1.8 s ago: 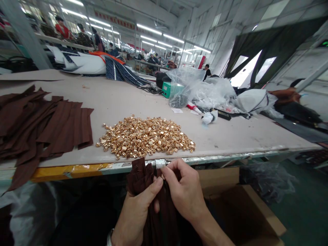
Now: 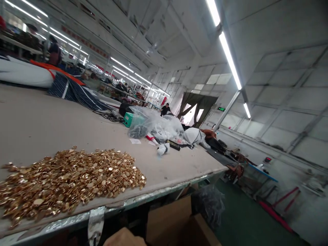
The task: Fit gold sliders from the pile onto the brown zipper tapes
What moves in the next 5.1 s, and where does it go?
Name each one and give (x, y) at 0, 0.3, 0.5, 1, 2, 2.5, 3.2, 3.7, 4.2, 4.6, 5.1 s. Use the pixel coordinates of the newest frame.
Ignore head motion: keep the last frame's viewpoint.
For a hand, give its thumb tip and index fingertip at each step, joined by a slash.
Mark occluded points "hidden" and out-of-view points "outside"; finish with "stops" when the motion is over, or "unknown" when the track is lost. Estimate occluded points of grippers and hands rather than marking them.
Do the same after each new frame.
brown zipper tape: hidden outside outside (114, 228) outside outside (127, 235) (122, 229) (120, 226) (122, 224) (118, 224)
gold slider: hidden hidden outside outside (93, 241) stops

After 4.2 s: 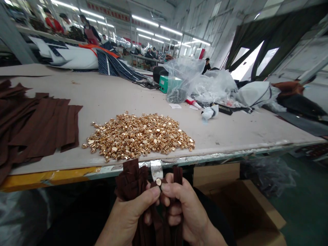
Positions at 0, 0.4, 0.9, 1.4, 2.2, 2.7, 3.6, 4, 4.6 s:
bundle of brown zipper tapes: (132, 181) (131, 181) (130, 182) (129, 183) (130, 184) (133, 191) (128, 186) (131, 187) (132, 188)
brown zipper tape: (178, 177) (179, 175) (176, 175) (176, 175) (176, 176) (179, 181) (180, 178) (177, 177) (177, 170)
brown zipper tape: (159, 215) (161, 215) (160, 214) (159, 214) (159, 214) (160, 208) stops
left hand: (159, 189)/(157, 192) (159, 187)/(153, 198) (159, 188)/(155, 195) (158, 187)/(154, 193) (159, 187)/(156, 189) (159, 187)/(156, 195) (160, 187)/(153, 195) (161, 185)/(156, 191) (160, 187)/(153, 206)
right hand: (163, 186)/(171, 191) (165, 183)/(172, 187) (162, 184)/(169, 188) (162, 186)/(170, 189) (162, 186)/(170, 191) (164, 185)/(170, 190) (161, 187)/(170, 193) (162, 183)/(170, 190) (159, 173)/(167, 182)

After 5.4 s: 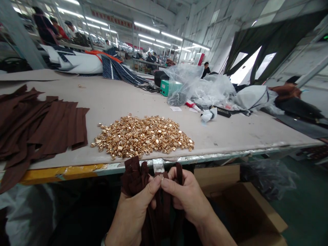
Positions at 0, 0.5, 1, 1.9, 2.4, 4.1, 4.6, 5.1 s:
bundle of brown zipper tapes: (134, 178) (131, 180) (131, 182) (132, 181) (134, 184) hidden hidden (132, 188)
brown zipper tape: (162, 205) (161, 210) (162, 211) (162, 205) (162, 198) hidden hidden hidden
left hand: (160, 178)/(155, 193) (158, 183)/(153, 193) (159, 183)/(154, 191) (156, 181)/(155, 201) (158, 186)/(155, 187) unknown
right hand: (162, 181)/(173, 188) (164, 186)/(174, 191) (164, 184)/(174, 189) (161, 172)/(168, 182) (159, 141)/(163, 148) unknown

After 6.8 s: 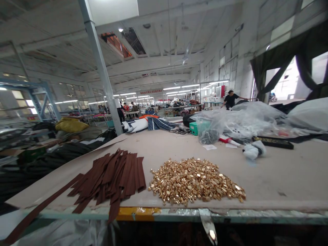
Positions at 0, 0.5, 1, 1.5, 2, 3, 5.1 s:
bundle of brown zipper tapes: hidden hidden (183, 234) (186, 229) (186, 224) (184, 225) hidden
bunch of brown zippers with sliders: hidden hidden (248, 243) (240, 236) (235, 232) (229, 223) hidden

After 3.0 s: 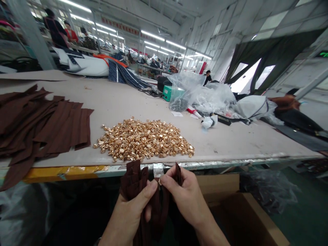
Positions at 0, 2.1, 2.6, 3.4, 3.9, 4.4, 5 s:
bundle of brown zipper tapes: (133, 180) hidden hidden (142, 203) (141, 204) (135, 205) (132, 194)
brown zipper tape: hidden hidden hidden hidden (161, 213) (158, 226) (160, 229)
bunch of brown zippers with sliders: (178, 175) hidden hidden (180, 206) (181, 206) (181, 203) (181, 200)

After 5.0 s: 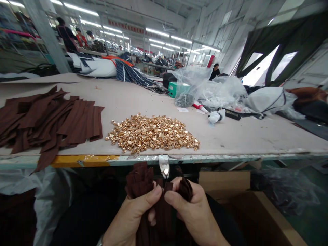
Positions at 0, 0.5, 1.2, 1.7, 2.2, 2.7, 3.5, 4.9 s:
bundle of brown zipper tapes: (139, 181) (140, 170) (143, 167) (142, 167) (143, 166) (140, 168) (142, 178) (137, 181)
brown zipper tape: (165, 212) (165, 202) (166, 199) (165, 198) (164, 195) (164, 195) hidden hidden
bunch of brown zippers with sliders: (185, 188) (186, 174) (183, 170) (183, 170) (184, 170) (184, 167) (190, 158) (176, 183)
left hand: (159, 185)/(159, 194) (162, 177)/(158, 188) (164, 176)/(162, 186) (165, 175)/(162, 185) (166, 173)/(162, 183) (161, 171)/(157, 186) (166, 186)/(163, 192) (154, 180)/(160, 186)
right hand: (167, 190)/(173, 199) (170, 177)/(178, 184) (168, 175)/(175, 181) (168, 174)/(175, 182) (168, 170)/(174, 179) (168, 167)/(172, 177) (169, 160)/(177, 166) (165, 179)/(163, 183)

